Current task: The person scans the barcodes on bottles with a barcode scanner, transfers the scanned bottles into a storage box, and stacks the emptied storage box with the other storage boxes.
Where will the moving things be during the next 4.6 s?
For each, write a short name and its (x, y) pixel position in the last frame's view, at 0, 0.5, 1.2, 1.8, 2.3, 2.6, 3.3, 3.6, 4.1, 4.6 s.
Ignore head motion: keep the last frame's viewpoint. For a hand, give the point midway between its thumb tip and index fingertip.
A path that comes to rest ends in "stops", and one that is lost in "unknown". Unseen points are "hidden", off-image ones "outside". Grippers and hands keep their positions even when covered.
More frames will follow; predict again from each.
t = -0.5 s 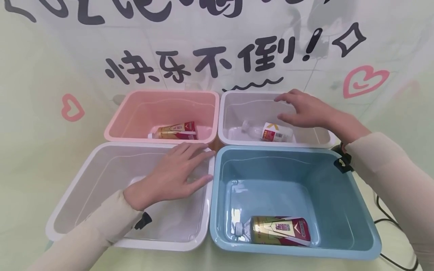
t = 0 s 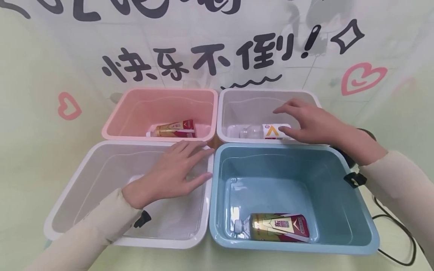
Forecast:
bottle with gold and red label: (273, 227) (273, 227) (273, 227) (273, 227) (273, 227) (272, 228) (273, 226) (272, 214) (274, 192) (291, 166)
right hand: (271, 124) (264, 150) (242, 187) (239, 210) (244, 218) (250, 225) (255, 229) (253, 217) (256, 194) (276, 167)

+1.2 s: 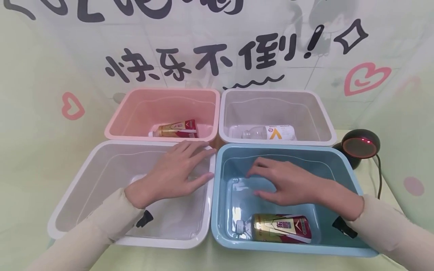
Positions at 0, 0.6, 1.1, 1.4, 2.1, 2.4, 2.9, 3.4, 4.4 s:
bottle with gold and red label: (275, 228) (275, 228) (275, 228) (274, 228) (275, 227) (274, 215) (276, 192) (293, 166) (375, 139)
right hand: (244, 188) (240, 211) (246, 218) (252, 225) (257, 230) (255, 217) (258, 194) (279, 168) (369, 129)

